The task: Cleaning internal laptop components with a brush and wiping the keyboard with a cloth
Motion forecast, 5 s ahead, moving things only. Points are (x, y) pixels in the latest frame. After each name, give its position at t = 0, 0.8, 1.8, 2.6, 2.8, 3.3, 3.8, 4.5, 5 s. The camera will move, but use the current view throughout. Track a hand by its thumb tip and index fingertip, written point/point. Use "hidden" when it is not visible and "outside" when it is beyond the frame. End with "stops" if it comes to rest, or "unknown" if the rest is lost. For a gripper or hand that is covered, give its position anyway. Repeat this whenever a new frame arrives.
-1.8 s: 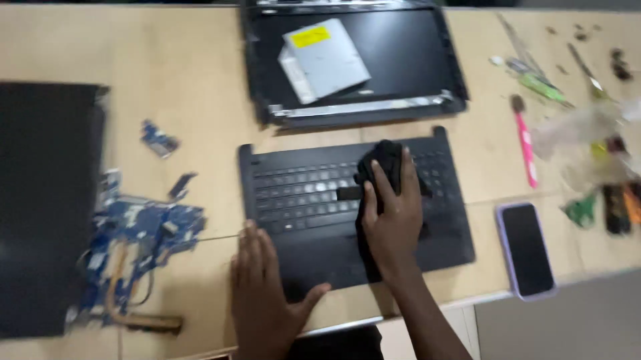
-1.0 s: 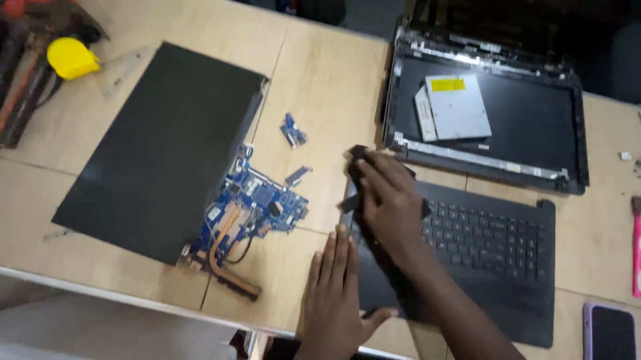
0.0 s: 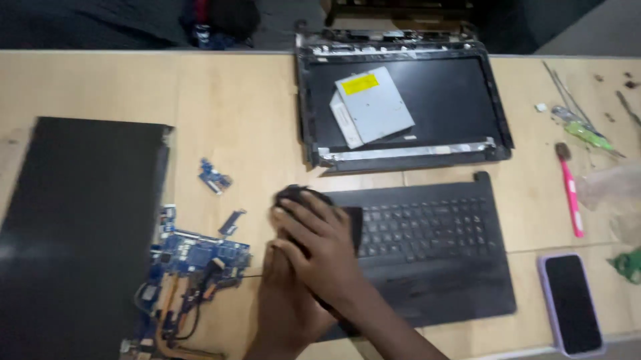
black cleaning cloth: (311, 205) (471, 194) (451, 209) (379, 241) (459, 216) (445, 224) (291, 212) (282, 238) (335, 226)
left hand: (345, 302)/(305, 234) (365, 305)/(300, 228) (367, 306)/(306, 228) (365, 308)/(305, 230) (364, 307)/(302, 230) (366, 310)/(302, 233) (363, 309)/(284, 266) (352, 310)/(285, 271) (319, 231)/(328, 195)
right hand: (292, 232)/(284, 215) (464, 224)/(456, 197) (470, 224)/(461, 204) (374, 252)/(364, 239) (448, 232)/(453, 212) (440, 243)/(441, 226) (301, 228)/(294, 206) (298, 251)/(280, 238) (305, 229)/(309, 202)

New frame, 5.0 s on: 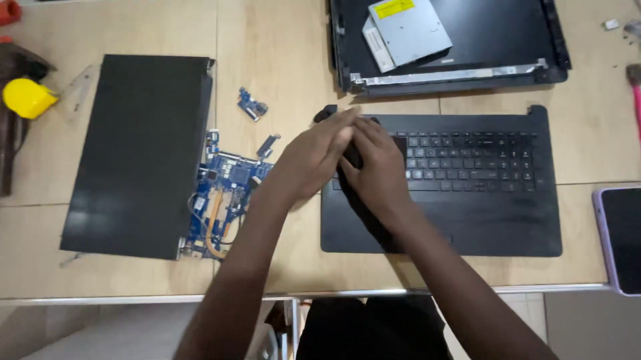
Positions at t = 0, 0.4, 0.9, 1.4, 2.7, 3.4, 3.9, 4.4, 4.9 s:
black cleaning cloth: (366, 148) (370, 162) (334, 237) (347, 239) (509, 202) (538, 242) (546, 252) (550, 231) (562, 227)
left hand: (348, 133)/(358, 108) (369, 130)/(358, 136) (349, 173)/(352, 144) (348, 178)/(354, 144) (350, 233)/(356, 134) (354, 232)/(360, 135) (351, 235)/(359, 138) (453, 281)/(473, 207) (471, 270)/(490, 222)
right hand: (336, 152)/(340, 122) (330, 167)/(333, 145) (339, 248)/(312, 230) (353, 257)/(328, 236) (494, 219)/(490, 210) (525, 258)/(524, 243) (540, 268)/(532, 252) (551, 251)/(557, 237) (558, 237)/(559, 214)

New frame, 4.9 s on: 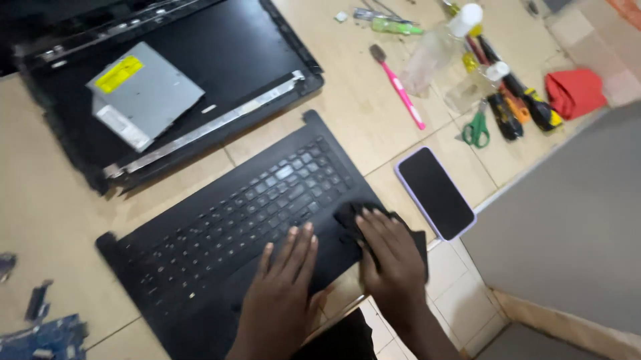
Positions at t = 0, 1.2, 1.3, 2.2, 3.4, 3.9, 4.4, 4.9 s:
black cleaning cloth: (366, 225) (288, 221) (316, 198) (276, 218) (192, 232) (259, 172) (129, 247) (249, 185)
left hand: (324, 295)/(317, 243) (311, 292)/(315, 248) (312, 296)/(313, 246) (236, 282)/(147, 242) (227, 292)/(101, 264) (233, 288)/(86, 268) (194, 283)/(75, 276) (228, 287)/(97, 261)
right hand: (368, 235)/(357, 216) (310, 231)/(294, 217) (331, 217)/(312, 205) (300, 247)/(268, 225) (214, 245)/(182, 238) (267, 194)/(237, 164) (142, 261)/(112, 241) (280, 214)/(233, 191)

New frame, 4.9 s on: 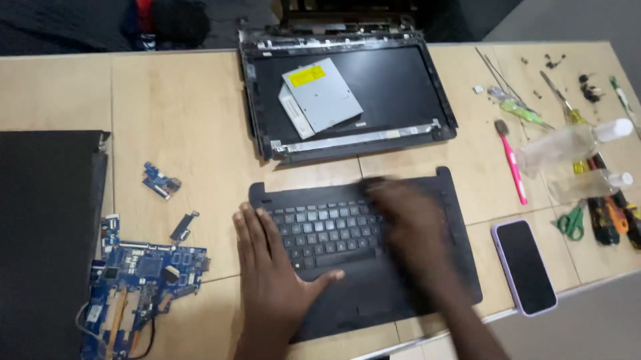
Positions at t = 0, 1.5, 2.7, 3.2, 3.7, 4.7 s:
black cleaning cloth: (386, 195) (458, 183) (484, 251) (468, 280) (442, 231) (436, 199)
left hand: (347, 274)/(263, 211) (434, 298)/(444, 194) (431, 298)/(443, 196) (430, 293)/(439, 195) (410, 288)/(388, 195) (417, 288)/(380, 184)
right hand: (400, 228)/(374, 195) (455, 200)/(455, 176) (475, 276)/(477, 245) (482, 318)/(461, 279) (437, 252)/(437, 233) (419, 208)/(421, 198)

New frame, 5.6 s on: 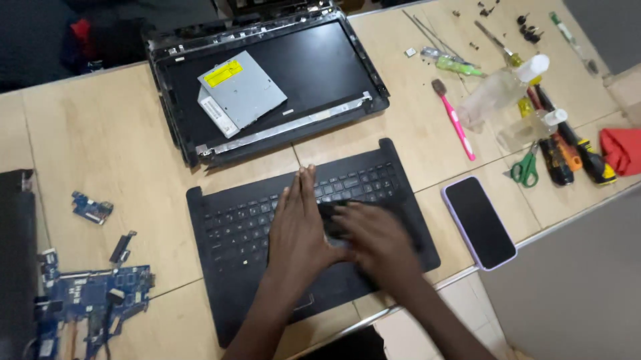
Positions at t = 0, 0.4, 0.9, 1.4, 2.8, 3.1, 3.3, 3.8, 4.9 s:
black cleaning cloth: (351, 215) (419, 210) (437, 243) (436, 236) hidden hidden (468, 173) (418, 198) (349, 299)
black laptop keyboard and palmrest panel: (311, 240) (311, 240) (317, 239) (320, 243) (351, 245) (328, 195) (320, 203) (315, 212) (315, 215)
left hand: (362, 257)/(306, 169) (359, 260)/(305, 169) (211, 261)/(174, 244) (202, 256)/(195, 238) (175, 281)/(198, 263) (191, 265)/(202, 271) (204, 265)/(213, 263) (224, 257)/(208, 259) (289, 328)/(282, 312)
right hand: (349, 211)/(341, 201) (437, 228)/(420, 210) (423, 196)/(419, 196) (422, 191)/(416, 202) unknown

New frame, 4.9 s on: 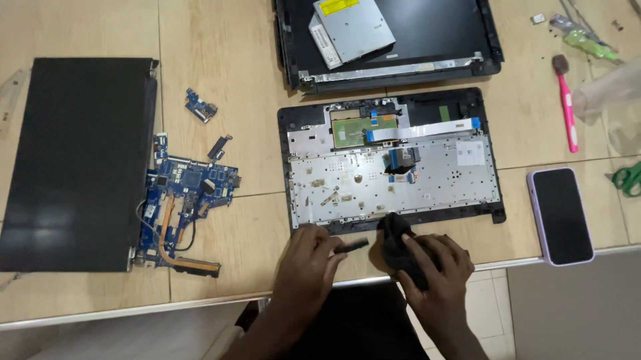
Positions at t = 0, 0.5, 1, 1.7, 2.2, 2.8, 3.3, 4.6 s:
black cleaning cloth: (403, 250) (384, 229) (477, 230) (491, 201) stops
small black plastic touchpad button: (351, 246) (340, 237) (336, 176) (332, 102) (343, 103) (346, 105) (349, 104) hidden
left hand: (344, 257)/(342, 241) (359, 238)/(370, 236) (324, 146)/(326, 132) (326, 111)/(320, 84) (331, 107)/(331, 96) (331, 115)/(334, 100) (333, 117)/(339, 96) (322, 120)/(331, 101)
right hand: (400, 267)/(408, 237) (385, 248)/(372, 225) (476, 238)/(497, 211) (379, 109)/(382, 87) (393, 102)/(395, 86) (392, 103)/(394, 87) (392, 103)/(394, 87) (353, 107)/(353, 94)

